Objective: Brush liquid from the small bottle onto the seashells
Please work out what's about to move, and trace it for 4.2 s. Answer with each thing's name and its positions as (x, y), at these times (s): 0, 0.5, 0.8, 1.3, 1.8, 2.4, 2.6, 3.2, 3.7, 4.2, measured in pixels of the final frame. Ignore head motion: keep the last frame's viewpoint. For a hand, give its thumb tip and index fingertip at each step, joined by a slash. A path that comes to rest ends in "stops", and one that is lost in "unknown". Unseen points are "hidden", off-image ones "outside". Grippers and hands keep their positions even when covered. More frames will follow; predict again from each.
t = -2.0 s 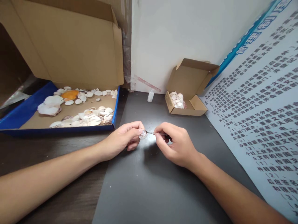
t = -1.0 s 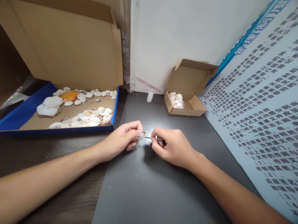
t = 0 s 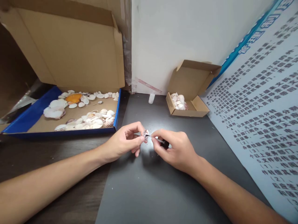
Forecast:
small brush with black cap handle: (157, 140) (158, 138) (159, 136) (157, 136) (154, 134) (154, 133) (155, 131) (156, 140) stops
white seashell with brown speckles: (146, 136) (146, 133) (148, 129) (147, 131) (144, 129) (144, 129) (144, 129) (144, 131) stops
left hand: (148, 137)/(143, 140) (147, 130)/(144, 135) (150, 130)/(145, 132) (150, 132)/(144, 135) (145, 129)/(140, 132) (144, 129)/(139, 134) (144, 130)/(139, 134) stops
right hand: (156, 141)/(153, 143) (154, 136)/(151, 139) (157, 134)/(153, 136) (157, 137)/(154, 139) (150, 132)/(151, 138) (152, 133)/(152, 138) (153, 132)/(154, 137) (152, 137)/(154, 146) (153, 138)/(155, 148) (153, 139)/(157, 149)

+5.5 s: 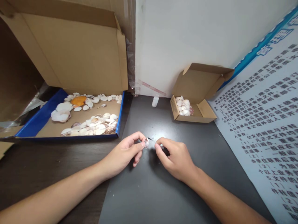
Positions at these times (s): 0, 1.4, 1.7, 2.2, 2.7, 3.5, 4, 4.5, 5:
small brush with black cap handle: (158, 144) (159, 145) (157, 151) (156, 151) (159, 149) (159, 152) (160, 150) (159, 149) (159, 146)
white seashell with brown speckles: (146, 143) (145, 143) (145, 144) (146, 145) (146, 144) (146, 146) (146, 146) (146, 148) (121, 137)
left hand: (147, 141)/(144, 146) (148, 143)/(143, 147) (148, 143)/(143, 147) (148, 143)/(143, 147) (147, 141)/(143, 147) (148, 143)/(143, 148) (148, 144)/(143, 149) (148, 145)/(144, 150) (122, 136)/(118, 139)
right hand: (157, 146)/(158, 152) (157, 148)/(155, 151) (156, 152)/(155, 156) (156, 151)/(155, 155) (156, 151)/(155, 154) (156, 152)/(162, 160) (158, 152)/(163, 159) (155, 149)/(160, 157) (157, 146)/(161, 153)

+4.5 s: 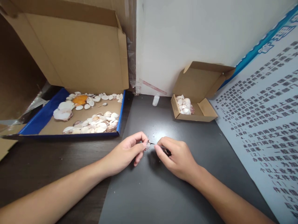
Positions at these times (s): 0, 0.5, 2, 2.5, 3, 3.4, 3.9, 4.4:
small brush with black cap handle: (160, 147) (160, 144) (166, 137) (170, 135) (181, 126) (187, 123) (183, 126) (184, 124)
white seashell with brown speckles: (147, 146) (122, 134) hidden hidden hidden hidden hidden hidden
small clear bottle: (156, 100) (156, 100) (156, 100) (157, 100) (160, 101) (166, 117) (172, 122) (173, 123)
left hand: (149, 143)/(144, 147) (123, 133)/(119, 136) (141, 103)/(142, 103) (160, 100)/(156, 101) (162, 106)/(161, 105) (164, 119)/(166, 116) (167, 124)/(168, 122) (168, 126)/(168, 124)
right hand: (156, 147)/(160, 154) (158, 144)/(162, 151) (164, 137)/(165, 145) (168, 135)/(168, 142) (181, 127)/(180, 131) (189, 124)/(186, 125) (184, 127)/(181, 126) (184, 125)/(183, 124)

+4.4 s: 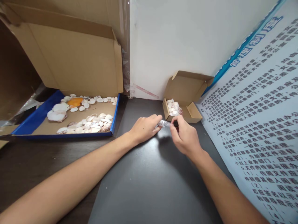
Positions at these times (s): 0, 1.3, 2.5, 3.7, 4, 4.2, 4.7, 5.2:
small brush with black cap handle: (172, 124) (178, 123) (179, 125) (163, 129) (159, 133) (158, 134) (156, 137) (155, 138)
small clear bottle: (162, 124) (161, 124) (153, 107) (152, 110) stops
left hand: (159, 127)/(158, 125) (157, 127)/(156, 124) (155, 111)/(150, 111) (137, 133)/(140, 135) (144, 138)/(141, 135) (146, 139)/(141, 137) stops
right hand: (171, 125)/(171, 124) (179, 123)/(178, 123) (176, 125)/(177, 126) (166, 131)/(165, 133) (159, 134)/(161, 135) (158, 135)/(160, 137) (156, 139)/(158, 141) (154, 140)/(155, 142)

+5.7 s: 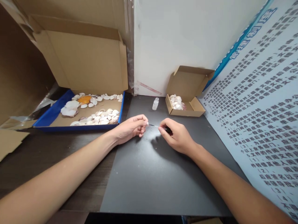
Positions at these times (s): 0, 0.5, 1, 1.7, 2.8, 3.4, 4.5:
left hand: (150, 123)/(146, 124) (152, 127)/(148, 128) stops

